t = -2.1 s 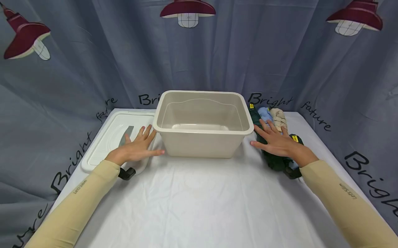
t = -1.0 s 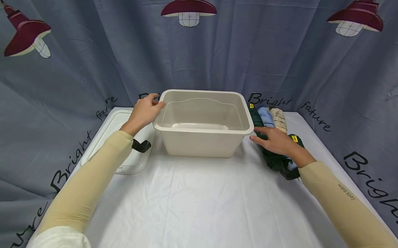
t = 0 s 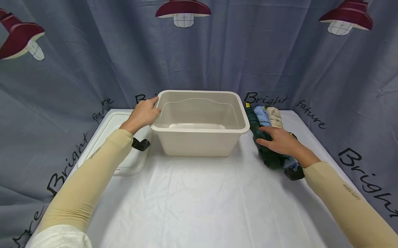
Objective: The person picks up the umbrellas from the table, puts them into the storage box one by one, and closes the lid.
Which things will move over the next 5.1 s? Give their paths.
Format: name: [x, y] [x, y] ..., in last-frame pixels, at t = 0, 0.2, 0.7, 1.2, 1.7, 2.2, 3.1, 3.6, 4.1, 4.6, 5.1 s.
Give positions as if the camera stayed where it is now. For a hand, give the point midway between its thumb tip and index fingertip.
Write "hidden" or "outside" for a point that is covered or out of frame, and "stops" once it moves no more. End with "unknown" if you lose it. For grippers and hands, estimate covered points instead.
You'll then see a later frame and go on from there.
dark green folded umbrella: [267, 151] [267, 151] [267, 151] [267, 151] [267, 151] [263, 151] [263, 152] [265, 148] [264, 143] [265, 137] [264, 127]
right hand: [262, 134] [265, 135] [267, 137] [265, 138] [265, 136] [261, 138] [261, 140] [261, 136] [262, 132] [263, 126] [263, 115]

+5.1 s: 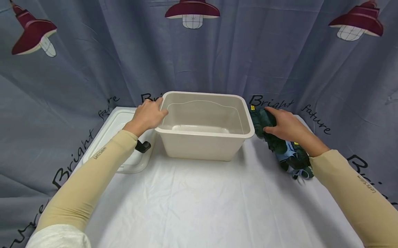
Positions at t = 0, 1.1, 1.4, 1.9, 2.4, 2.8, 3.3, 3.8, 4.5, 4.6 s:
dark green folded umbrella: [270, 130] [254, 111] [243, 107] [219, 107] [204, 110] [196, 116] [188, 122] [184, 125] [180, 126] [178, 126]
right hand: [269, 118] [250, 95] [239, 92] [216, 95] [201, 100] [192, 108] [184, 117] [183, 124] [179, 125] [178, 125]

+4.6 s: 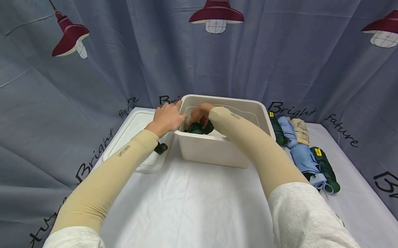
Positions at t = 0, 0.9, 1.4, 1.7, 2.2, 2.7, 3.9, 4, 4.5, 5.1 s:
right hand: [195, 128] [193, 128] [193, 126] [194, 125] [199, 122] [209, 119] [252, 117] [256, 117] [276, 118] [294, 126]

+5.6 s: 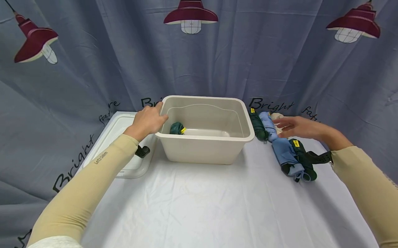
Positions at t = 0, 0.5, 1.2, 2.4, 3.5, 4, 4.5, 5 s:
light blue folded umbrella: [287, 157] [287, 157] [287, 157] [282, 155] [281, 157] [279, 156] [282, 154] [279, 150]
right hand: [279, 129] [283, 136] [286, 143] [287, 143] [280, 145] [278, 144] [281, 143] [279, 136]

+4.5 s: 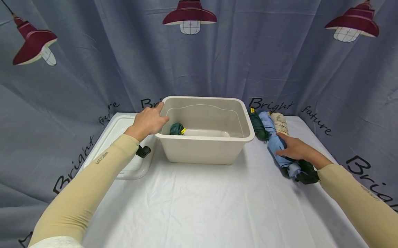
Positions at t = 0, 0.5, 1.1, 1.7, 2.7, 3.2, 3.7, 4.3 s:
light blue folded umbrella: [282, 154] [280, 149] [276, 141] [272, 131] [265, 118] [260, 116] [251, 110] [235, 109]
right hand: [281, 142] [279, 136] [274, 127] [271, 116] [266, 102] [259, 96] [250, 91] [234, 92]

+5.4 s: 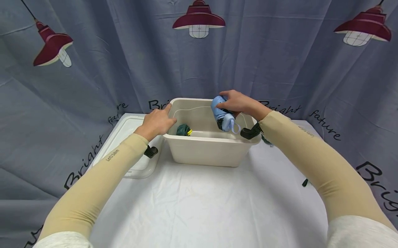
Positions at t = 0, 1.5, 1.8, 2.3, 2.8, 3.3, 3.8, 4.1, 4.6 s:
light blue folded umbrella: [223, 114] [204, 129] [201, 131] [198, 134] [193, 132] stops
right hand: [222, 100] [200, 124] [199, 128] [198, 132] [196, 134] [195, 127] [196, 126] [198, 124] [202, 122]

